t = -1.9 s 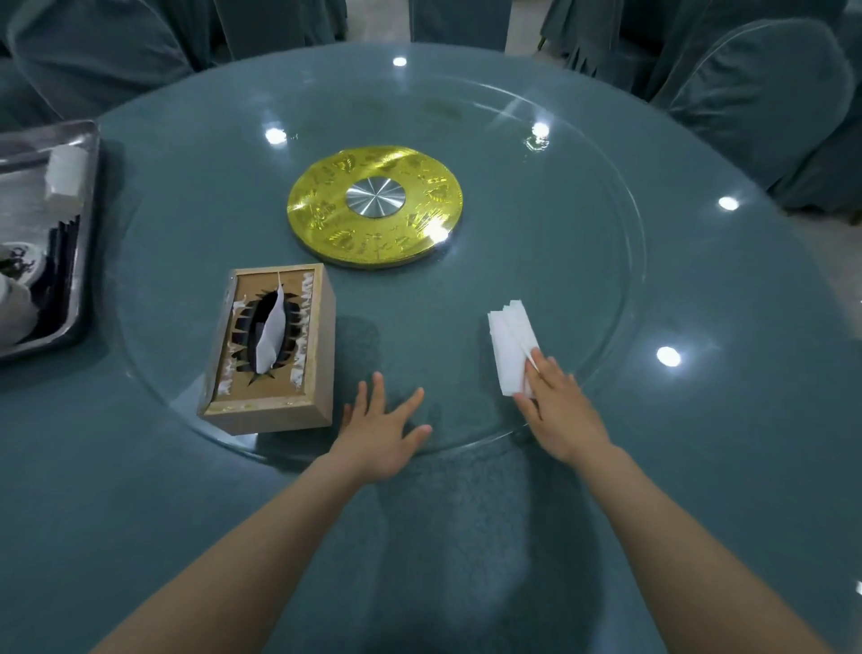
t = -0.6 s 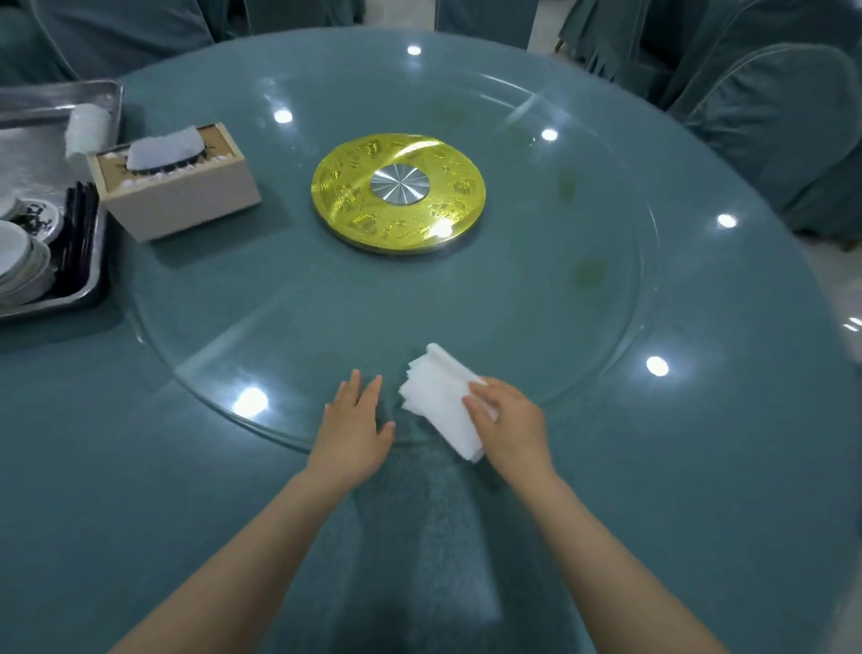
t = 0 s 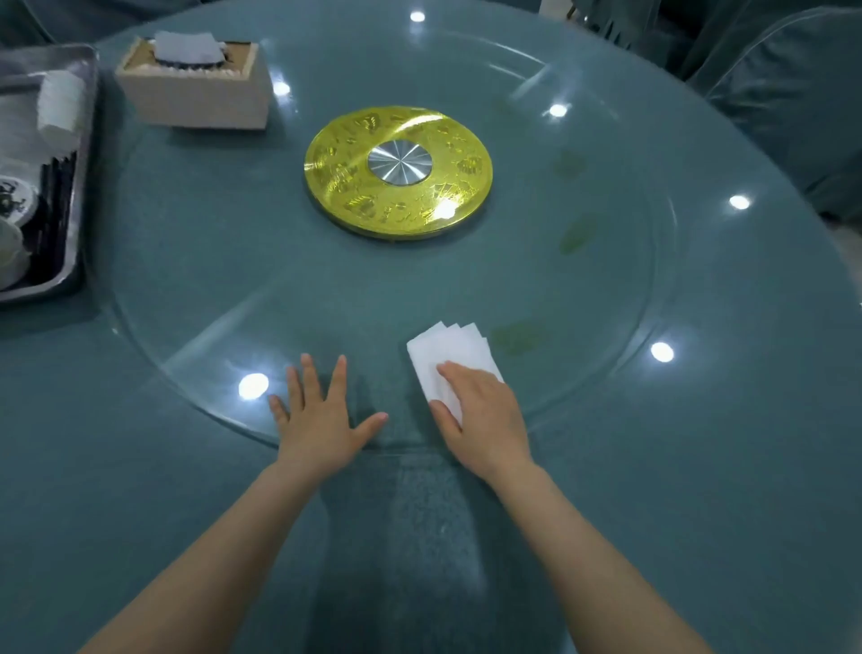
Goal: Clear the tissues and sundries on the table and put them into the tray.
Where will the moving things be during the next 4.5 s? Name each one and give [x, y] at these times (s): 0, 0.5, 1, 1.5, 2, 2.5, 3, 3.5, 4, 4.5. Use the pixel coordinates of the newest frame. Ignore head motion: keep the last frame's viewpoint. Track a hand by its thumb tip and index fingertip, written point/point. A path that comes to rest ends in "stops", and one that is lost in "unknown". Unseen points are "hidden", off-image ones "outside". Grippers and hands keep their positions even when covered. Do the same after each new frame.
folded white tissue: [451, 364] [378, 371] [475, 359] [416, 361] [507, 346] [363, 290] [392, 323] [510, 345] [486, 370] [457, 281]
glass turntable with gold center: [400, 163] [395, 163] [382, 161] [372, 157] [363, 154] stops
left hand: [382, 409]/[336, 351] [313, 396]/[289, 348] [293, 390]/[270, 339] [244, 368]/[229, 315] [297, 389]/[256, 317] [297, 407]/[257, 320] [267, 400]/[240, 310] [215, 369]/[193, 276] [336, 396]/[307, 316] [304, 414]/[278, 321]
right hand: [432, 398]/[440, 363] [386, 383]/[366, 344] [446, 376]/[465, 342] [409, 404]/[391, 348] [507, 396]/[496, 344] [356, 336]/[352, 286] [421, 364]/[385, 325] [534, 407]/[504, 353] [495, 432]/[471, 370] [457, 334]/[448, 284]

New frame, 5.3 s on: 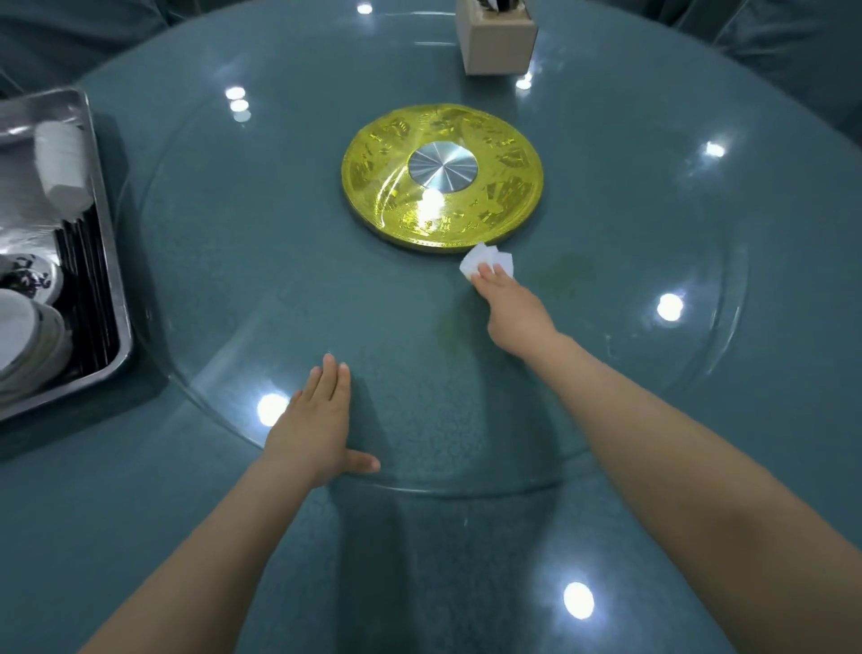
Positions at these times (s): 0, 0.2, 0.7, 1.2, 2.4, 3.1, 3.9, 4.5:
folded white tissue: [486, 263] [450, 281] [471, 389] [553, 339] [466, 360] [488, 266] [419, 353] outside
glass turntable with gold center: [442, 167] [441, 166] [442, 169] [446, 167] [455, 164] [452, 163] [427, 128] [427, 128]
left hand: [382, 457]/[342, 354] [383, 457]/[343, 354] [380, 456]/[339, 354] [354, 454]/[320, 346] [417, 444]/[361, 343] [416, 441]/[359, 343] [231, 651]/[184, 568] outside
right hand: [504, 310]/[471, 269] [478, 334]/[439, 291] [530, 432]/[469, 403] [574, 403]/[542, 343] [518, 403]/[461, 369] [503, 320]/[476, 269] [439, 424]/[403, 380] outside

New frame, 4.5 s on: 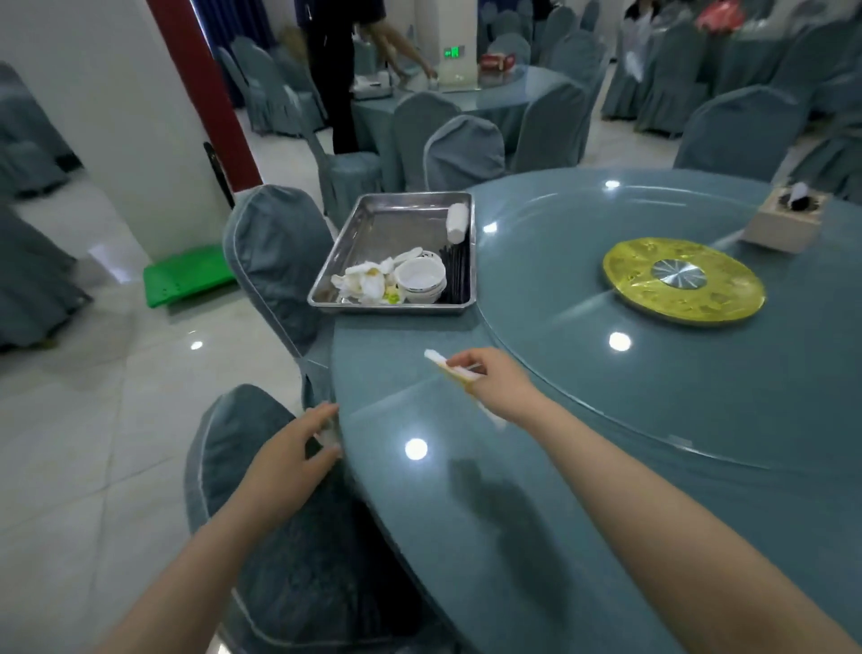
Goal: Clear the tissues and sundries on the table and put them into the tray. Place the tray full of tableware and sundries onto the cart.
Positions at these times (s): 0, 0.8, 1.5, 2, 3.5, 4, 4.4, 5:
folded white tissue: [461, 379] outside [66, 329] [176, 252] [367, 232] stops
metal tray with tableware: [401, 252] [401, 252] [401, 252] [401, 252] [401, 252] [390, 256] [393, 264] [373, 246]
left hand: [337, 444]/[342, 398] outside outside [126, 235]/[121, 233] [355, 227]/[363, 226] [348, 247]/[356, 237] [348, 258]/[354, 234] [334, 224]/[348, 205]
right hand: [463, 380]/[443, 370] outside [55, 311]/[56, 307] [163, 238]/[168, 235] [398, 287]/[402, 283] [456, 263]/[464, 261] [456, 271]/[465, 262] [433, 265]/[440, 252]

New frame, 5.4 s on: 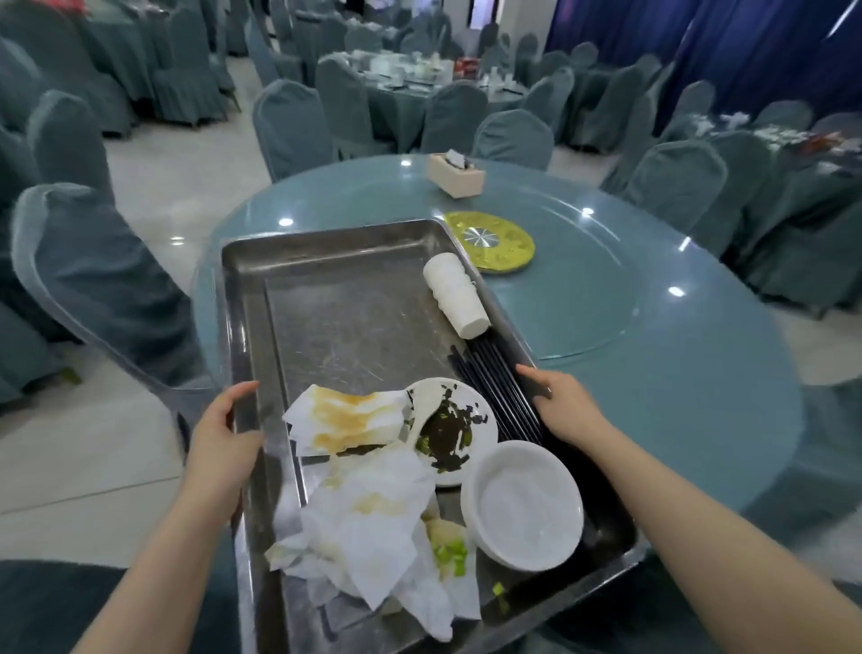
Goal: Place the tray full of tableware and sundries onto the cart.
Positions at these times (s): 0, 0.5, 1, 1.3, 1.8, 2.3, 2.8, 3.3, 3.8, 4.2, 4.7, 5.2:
metal tray with tableware: [401, 432] [619, 480] outside outside outside outside outside outside outside outside outside outside
left hand: [252, 441]/[257, 381] [475, 416]/[491, 364] [819, 477]/outside outside outside outside outside outside outside outside outside outside
right hand: [544, 399]/[513, 367] [835, 533]/[798, 472] outside outside outside outside outside outside outside outside outside outside

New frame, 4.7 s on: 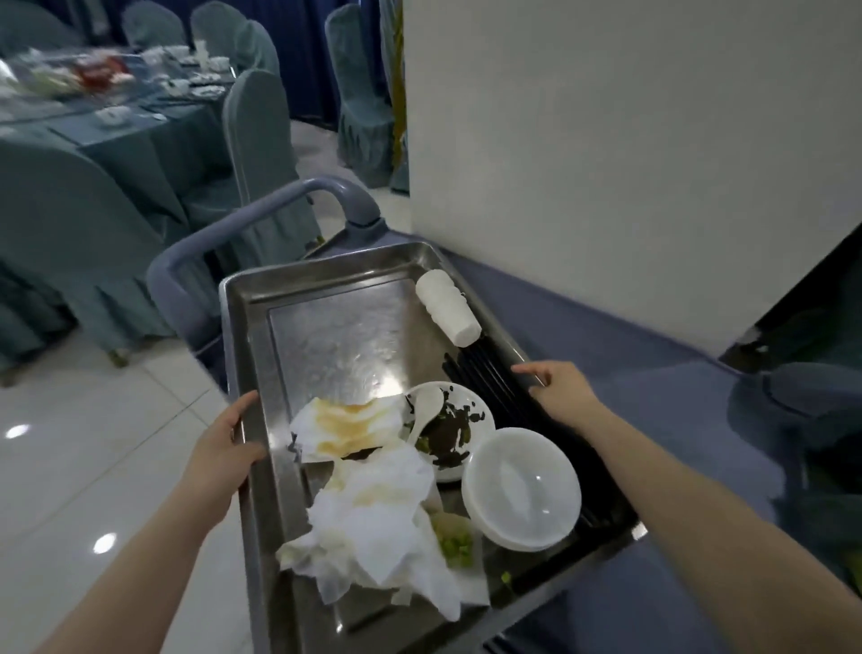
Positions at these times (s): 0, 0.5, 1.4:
metal tray with tableware: [407, 432] [446, 410] [481, 387]
left hand: [261, 454]/[256, 393] [329, 435]/[313, 390] [447, 454]/[451, 445]
right hand: [536, 392]/[512, 372] [557, 340]/[535, 335] [612, 376]/[591, 372]

